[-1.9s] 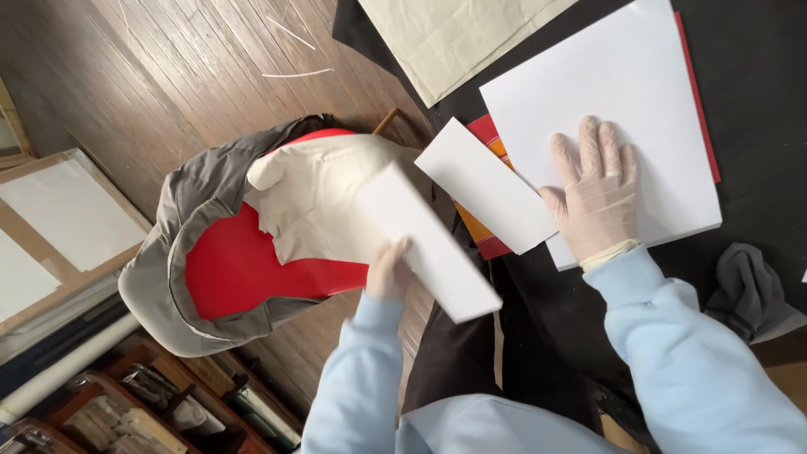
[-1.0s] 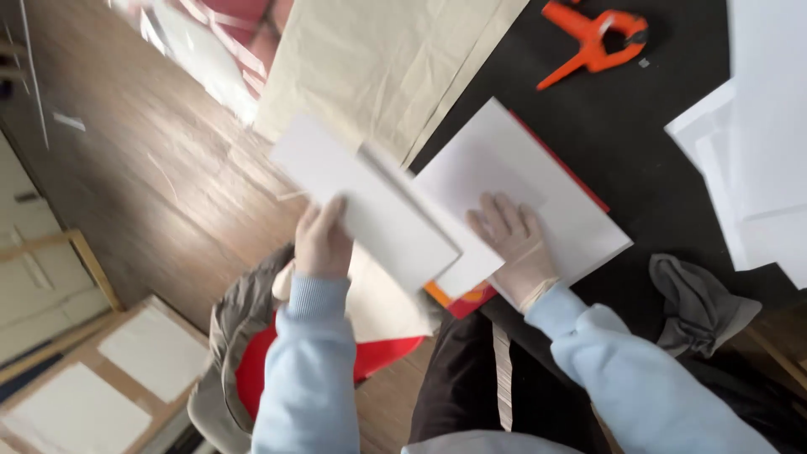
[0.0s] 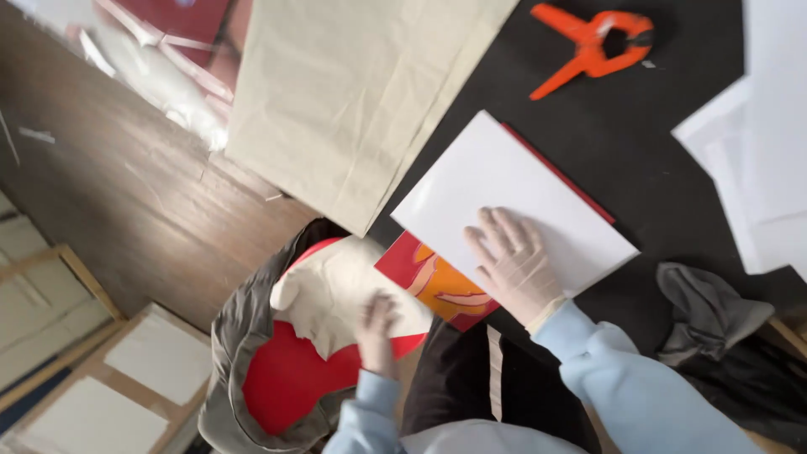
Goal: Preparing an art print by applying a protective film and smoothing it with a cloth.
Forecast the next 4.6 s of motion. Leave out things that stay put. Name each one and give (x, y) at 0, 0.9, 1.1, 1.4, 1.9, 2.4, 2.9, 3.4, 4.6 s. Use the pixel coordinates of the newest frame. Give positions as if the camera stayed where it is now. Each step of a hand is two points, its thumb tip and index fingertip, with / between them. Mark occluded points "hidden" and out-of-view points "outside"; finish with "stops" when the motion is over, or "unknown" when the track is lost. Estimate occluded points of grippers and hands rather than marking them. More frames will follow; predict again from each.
large white paper sheet: (514, 208) (514, 208) (510, 214) (530, 233) (497, 217) (474, 225) (455, 226) stops
red art print with orange figures: (439, 280) (439, 280) (435, 299) (428, 285) (394, 258) (396, 235) (382, 233) (372, 241) (456, 305)
left hand: (381, 302)/(379, 291) (436, 308)/(409, 289) (432, 308)/(410, 290) (427, 309)/(406, 291) (404, 308)/(399, 284) (417, 301)/(399, 290) (410, 301)/(394, 285) (413, 307)/(387, 291) (384, 283)/(376, 265)
right hand: (476, 271)/(468, 228) (526, 254)/(535, 214) (587, 258)/(632, 215) (621, 300)/(626, 280) (499, 310)/(501, 310) (477, 323)/(495, 336) (433, 322)/(408, 292) (431, 319)/(412, 290) (417, 322)/(409, 287)

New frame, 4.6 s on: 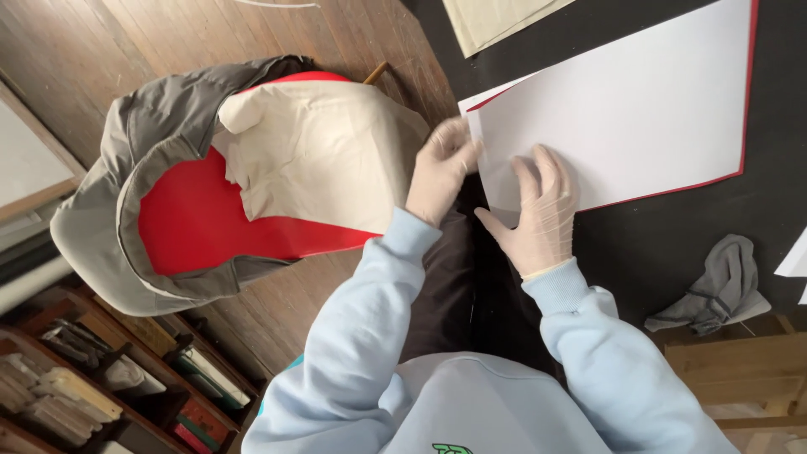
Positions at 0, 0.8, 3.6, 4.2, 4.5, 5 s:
large white paper sheet: (618, 113) (688, 132) hidden (748, 148) (806, 160) outside
red art print with orange figures: (656, 193) (763, 84) hidden (696, 76) (757, 90) outside
left hand: (475, 143)/(472, 117) (522, 168)/(525, 150) (690, 60)/(685, 96) (649, 62)/(628, 103) (645, 47)/(629, 105) (665, 65)/(651, 91)
right hand: (481, 210)/(517, 160) (710, 201)/(727, 183) unknown

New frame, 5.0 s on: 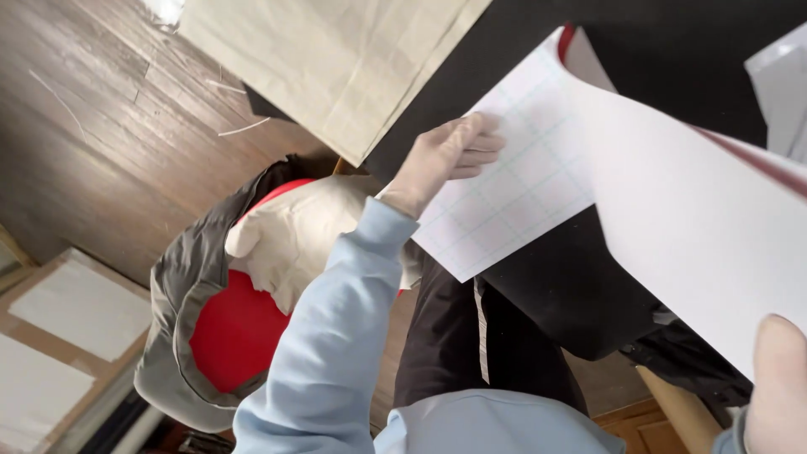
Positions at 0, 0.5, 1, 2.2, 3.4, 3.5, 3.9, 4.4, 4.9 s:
large white paper sheet: (694, 221) (570, 169) (538, 185) (586, 288) (608, 284) stops
red art print with orange figures: (750, 158) (497, 136) (545, 87) (554, 166) (529, 172) (528, 182) (531, 177) (537, 168) (519, 167)
left hand: (470, 115)/(492, 124) (472, 102)/(494, 127) (481, 121)/(485, 142) (493, 127)/(494, 128) (488, 132)/(483, 122) (488, 135)/(485, 125) (456, 163)/(442, 147) (406, 203)/(387, 177) (425, 232)/(397, 219)
right hand: (705, 320)/(700, 301) (565, 332)/(581, 307) (488, 320)/(511, 299) (585, 387)/(570, 353) (556, 270)/(572, 250) (555, 246)/(557, 245) (559, 233)/(559, 244) (557, 227)/(560, 238) (549, 222)/(552, 231)

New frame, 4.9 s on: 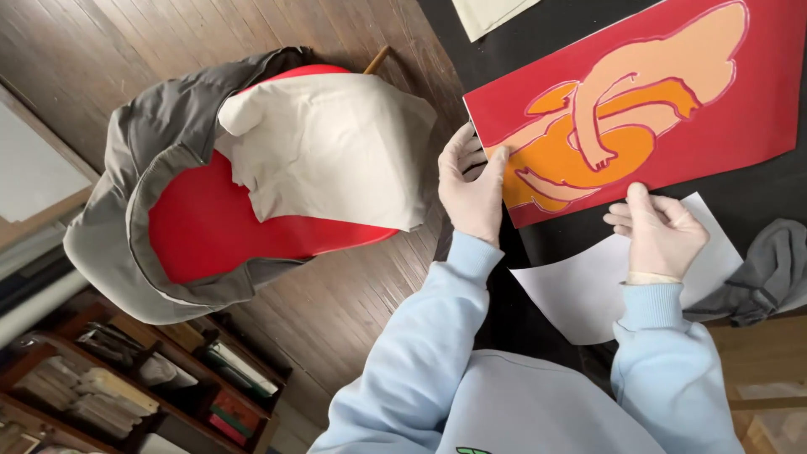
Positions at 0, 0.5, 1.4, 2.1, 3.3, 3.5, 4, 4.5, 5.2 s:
gray cloth: (763, 275) (763, 275) (763, 275) (763, 275) (763, 275) (763, 275) (763, 275) (763, 275) (790, 287)
left hand: (505, 150)/(473, 126) (504, 149)/(472, 121) (499, 148)/(469, 120) (499, 149)/(469, 119) (486, 124)/(461, 104) (486, 124)/(462, 105) (485, 130)/(464, 109) (652, 109)/(712, 69) (640, 114)/(718, 56)
right hand: (636, 184)/(630, 196) (634, 182)/(630, 195) (516, 151)/(522, 94) (509, 152)/(513, 97) (511, 157)/(510, 100) (506, 157)/(509, 101) (509, 158)/(508, 105) (594, 126)/(553, 87) (750, 278)/(794, 255)

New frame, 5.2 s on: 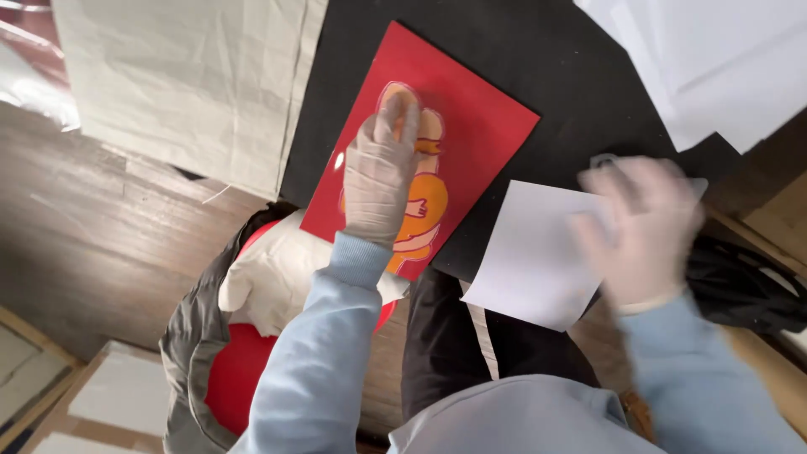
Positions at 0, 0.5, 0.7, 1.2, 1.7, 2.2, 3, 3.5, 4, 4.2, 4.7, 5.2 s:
gray cloth: (643, 183) (488, 125) (416, 81) (412, 74) (463, 97) (523, 122) (516, 117) (442, 89) (391, 67) (401, 72) (462, 90) (527, 110)
left hand: (405, 155)/(403, 100) (400, 162)/(388, 111) (395, 162)/(382, 117) (398, 167)/(377, 115) (389, 158)/(382, 113) (380, 158)/(381, 111) (388, 158)/(382, 106) (397, 163)/(377, 111) (388, 159)/(376, 111) (392, 157)/(377, 110) (394, 157)/(382, 110) (387, 157)/(392, 109)
right hand: (559, 220)/(569, 186) (509, 128)/(464, 117) (414, 85)/(373, 89) (408, 75)/(378, 75) (465, 94)/(428, 107) (530, 133)/(494, 141) (511, 138)/(480, 136) (442, 97)/(409, 94) (392, 51)/(368, 44) (402, 66)/(379, 59) (468, 107)/(435, 105) (534, 138)/(497, 132)

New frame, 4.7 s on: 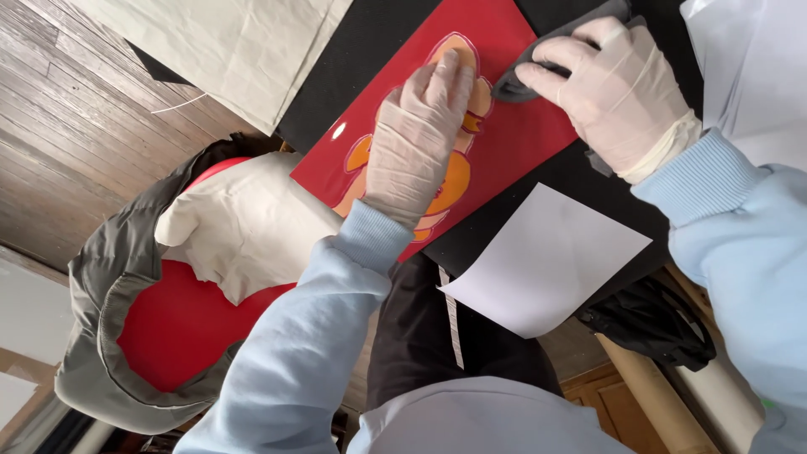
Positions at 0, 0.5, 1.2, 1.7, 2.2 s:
gray cloth: (561, 61) (611, 106) (669, 152) (794, 65) (744, 140)
left hand: (450, 117)/(462, 57) (440, 115)/(475, 59) (450, 118)/(477, 63) (437, 157)/(439, 114) (389, 232)/(358, 208)
right hand: (565, 83)/(529, 69) (610, 139)/(573, 121) (679, 173)/(643, 154) (708, 156)/(770, 101) (422, 259)/(417, 210)

